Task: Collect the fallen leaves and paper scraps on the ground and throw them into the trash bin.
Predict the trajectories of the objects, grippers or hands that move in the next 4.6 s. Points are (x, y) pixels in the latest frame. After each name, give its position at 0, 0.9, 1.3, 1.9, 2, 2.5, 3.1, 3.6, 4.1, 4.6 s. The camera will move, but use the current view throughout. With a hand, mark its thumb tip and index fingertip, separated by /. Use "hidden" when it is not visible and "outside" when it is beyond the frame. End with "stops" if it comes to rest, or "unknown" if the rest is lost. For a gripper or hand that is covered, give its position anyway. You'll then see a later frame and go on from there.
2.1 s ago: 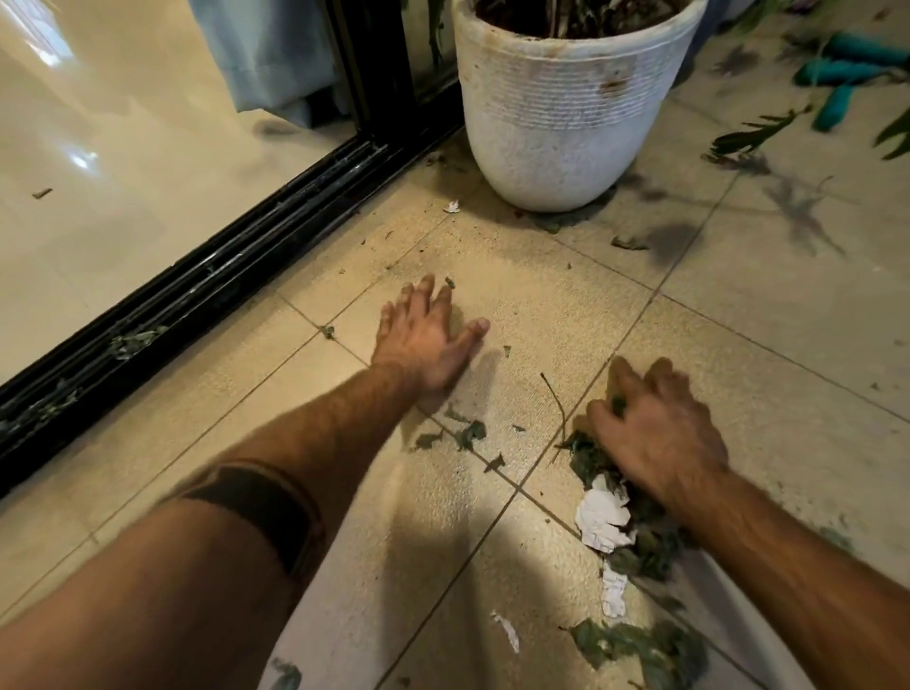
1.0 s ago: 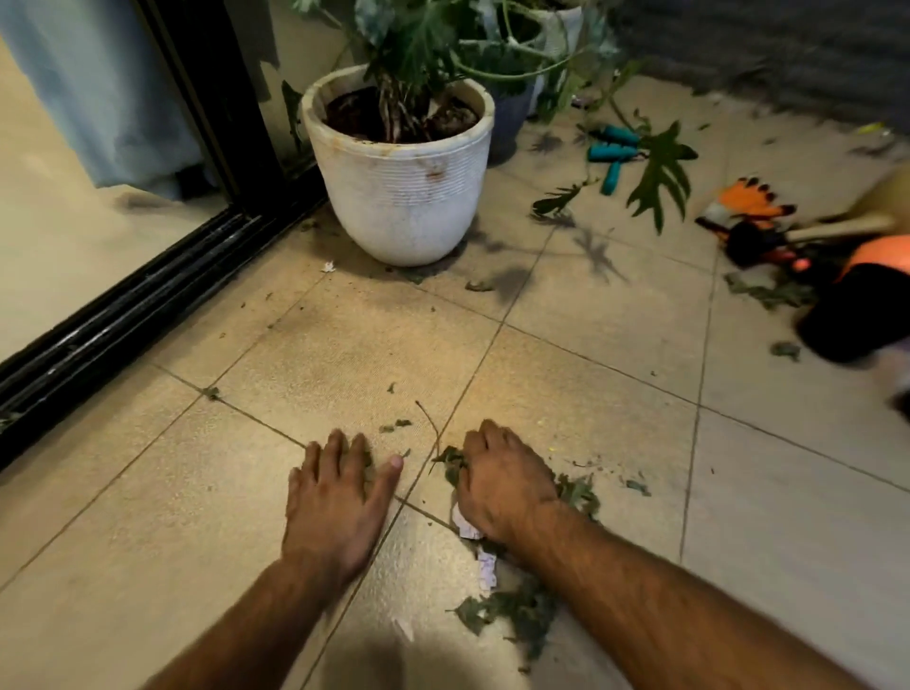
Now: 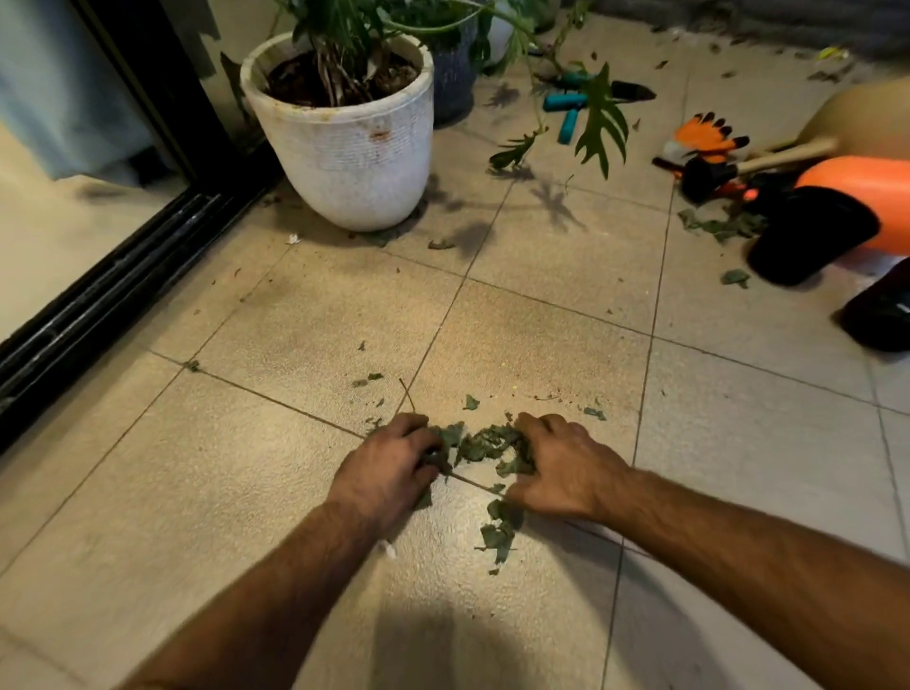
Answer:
bunch of leaves and white paper scraps: (434, 452) (413, 453) (392, 467) (429, 457) (437, 459) (437, 482) (390, 518) (388, 502) (406, 454) (413, 422)
handful of green leaves: (502, 452) (489, 420) (440, 447) (469, 457) (470, 456) (478, 482) (497, 537) (482, 539) (507, 435) (563, 386)
left hand: (443, 466)/(446, 427) (407, 471)/(406, 416) (409, 421)/(394, 382) (438, 521)/(406, 396) (434, 517)/(420, 398) (423, 491)/(435, 481) (382, 529)/(380, 517) (377, 517)/(380, 506) (386, 457)/(389, 444) (396, 443)/(408, 394)
right hand: (504, 496)/(521, 414) (508, 431)/(491, 396) (473, 464)/(451, 412) (453, 493)/(476, 406) (453, 496)/(465, 414) (486, 497)/(466, 477) (493, 537)/(492, 518) (475, 545)/(459, 538) (511, 433)/(503, 423) (571, 385)/(550, 377)

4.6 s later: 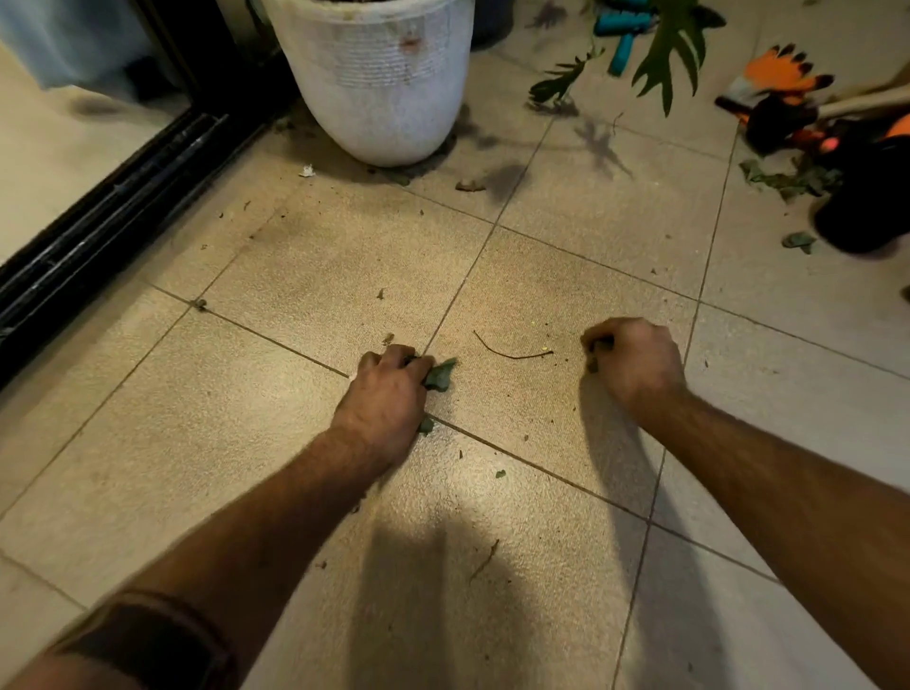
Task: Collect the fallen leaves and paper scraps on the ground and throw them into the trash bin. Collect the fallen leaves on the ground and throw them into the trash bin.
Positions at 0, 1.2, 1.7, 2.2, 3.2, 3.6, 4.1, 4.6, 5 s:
bunch of leaves and white paper scraps: (432, 377) (368, 497) (307, 448) outside hidden hidden hidden hidden hidden
handful of green leaves: (597, 349) (471, 534) (446, 414) (41, 316) hidden hidden hidden hidden hidden
left hand: (413, 398)/(428, 346) (340, 522)/(366, 505) (242, 431)/(243, 407) unknown
right hand: (606, 347)/(583, 337) (472, 551)/(449, 542) (419, 372)/(398, 347) unknown

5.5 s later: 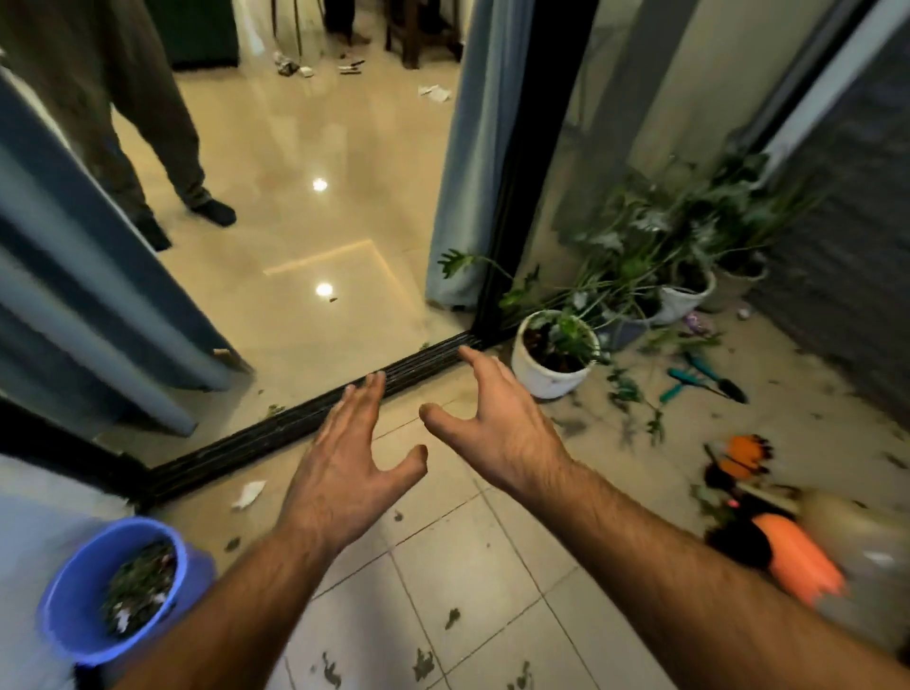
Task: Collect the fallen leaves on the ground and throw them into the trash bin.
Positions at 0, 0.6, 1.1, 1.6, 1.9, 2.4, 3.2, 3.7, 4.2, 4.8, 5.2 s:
small black plastic pot: (739, 543) (739, 543) (739, 543) (739, 543) (739, 543) (739, 543) (739, 543) (739, 543) (739, 549) (750, 570) (750, 570)
pile of dry green leaves: (708, 505) (708, 505) (708, 505) (708, 505) (708, 505) (708, 505) (708, 505) (708, 505) (708, 505) (708, 500) (694, 530)
left hand: (429, 446)/(381, 360) outside/(907, 313) outside outside/(908, 404) outside/(907, 442) outside (895, 526)/outside (739, 530)/(763, 511) (714, 543)/(718, 531) (719, 533)/(740, 523) (691, 535)/(707, 533)
right hand: (429, 405)/(468, 340) outside outside outside outside outside outside (785, 596)/(820, 616) (715, 574)/(733, 582) (708, 580)/(715, 577) (714, 597)/(710, 592)

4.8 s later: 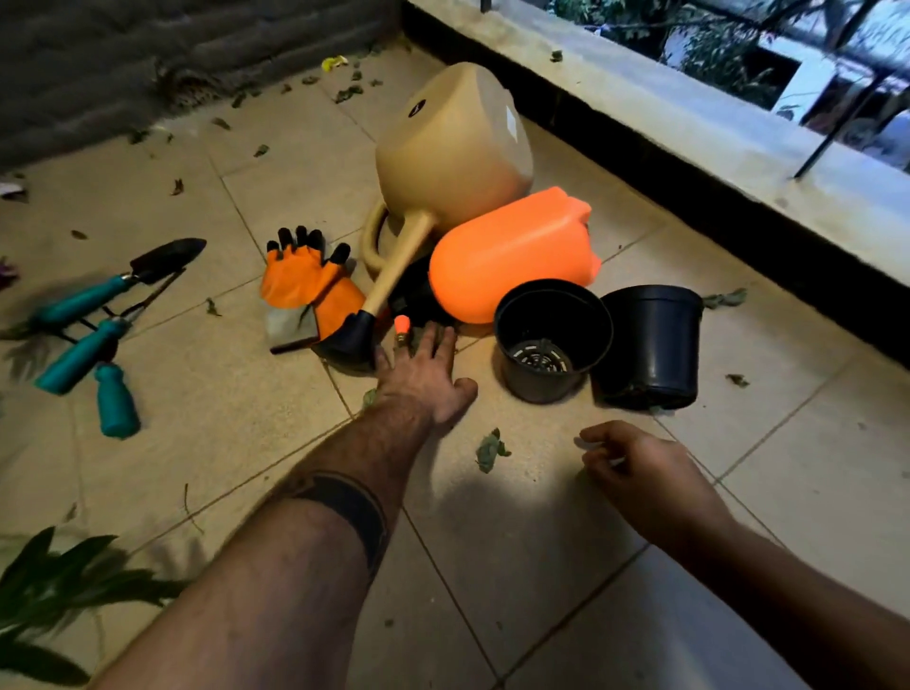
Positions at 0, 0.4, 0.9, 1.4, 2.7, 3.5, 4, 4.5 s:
pile of dry green leaves: (398, 381) (477, 453) (622, 563) hidden (713, 601) (663, 569) (652, 542) (652, 542)
left hand: (470, 378)/(446, 327) (493, 468)/(478, 415) (651, 594)/(573, 497) (708, 556)/(688, 529) (663, 567)/(617, 519) outside/(685, 544) outside/(694, 544) outside/(654, 556)
right hand: (594, 449)/(579, 428) (624, 443)/(612, 448) (754, 410)/(751, 421) (738, 344)/(750, 278) outside outside unknown

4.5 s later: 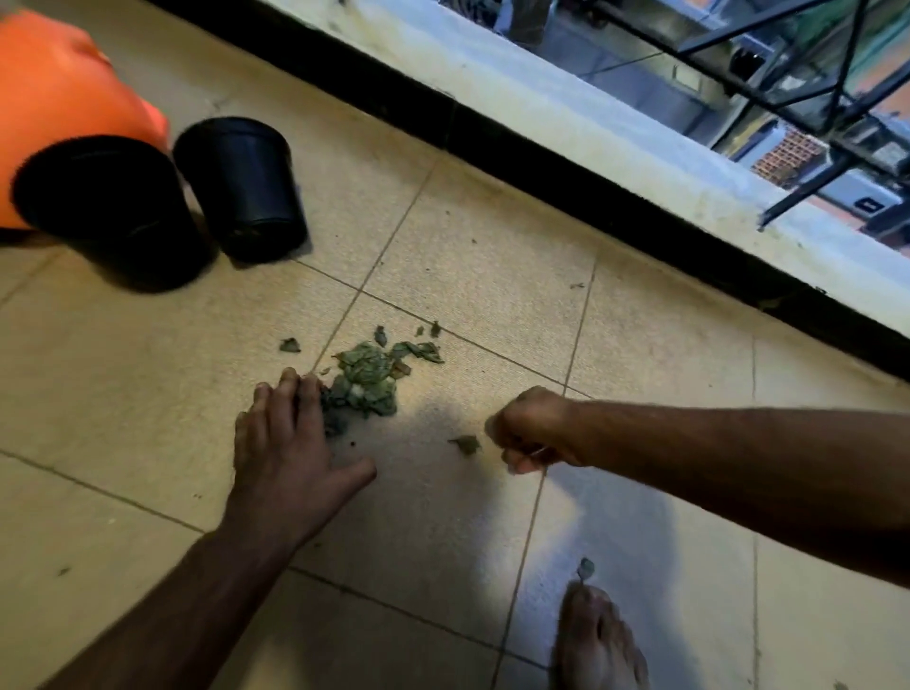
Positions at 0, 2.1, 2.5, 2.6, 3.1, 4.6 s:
left hand: (377, 448)/(302, 364) (386, 421)/(386, 354) (686, 584)/(673, 511) (752, 644)/(727, 564) outside outside

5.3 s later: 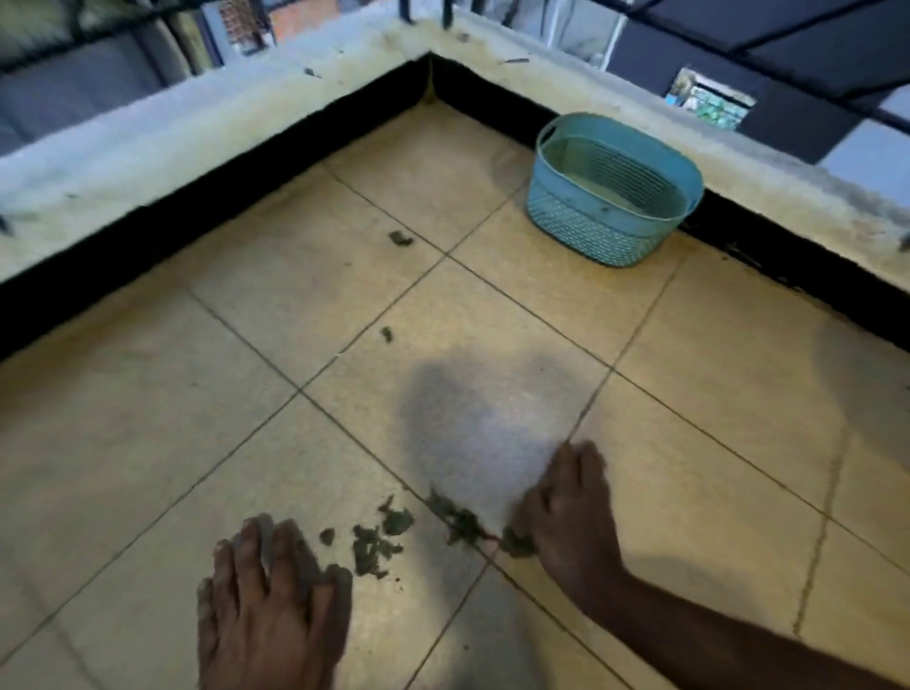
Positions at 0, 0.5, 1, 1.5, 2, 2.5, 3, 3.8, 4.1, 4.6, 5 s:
small clump of green leaf scraps: (427, 529) (321, 577) (311, 557) (290, 543) (144, 660) outside outside outside outside outside outside
left hand: (337, 583)/(286, 545) (281, 532)/(235, 478) (333, 521)/(266, 460) (296, 550)/(264, 482) outside/(149, 672) outside outside outside outside outside outside
right hand: (525, 494)/(548, 461) (360, 369)/(367, 329) (327, 292)/(369, 237) (314, 326)/(329, 309) (180, 521)/(216, 454) outside outside (285, 610)/(299, 537) outside/(256, 636) (109, 683)/(195, 539) outside

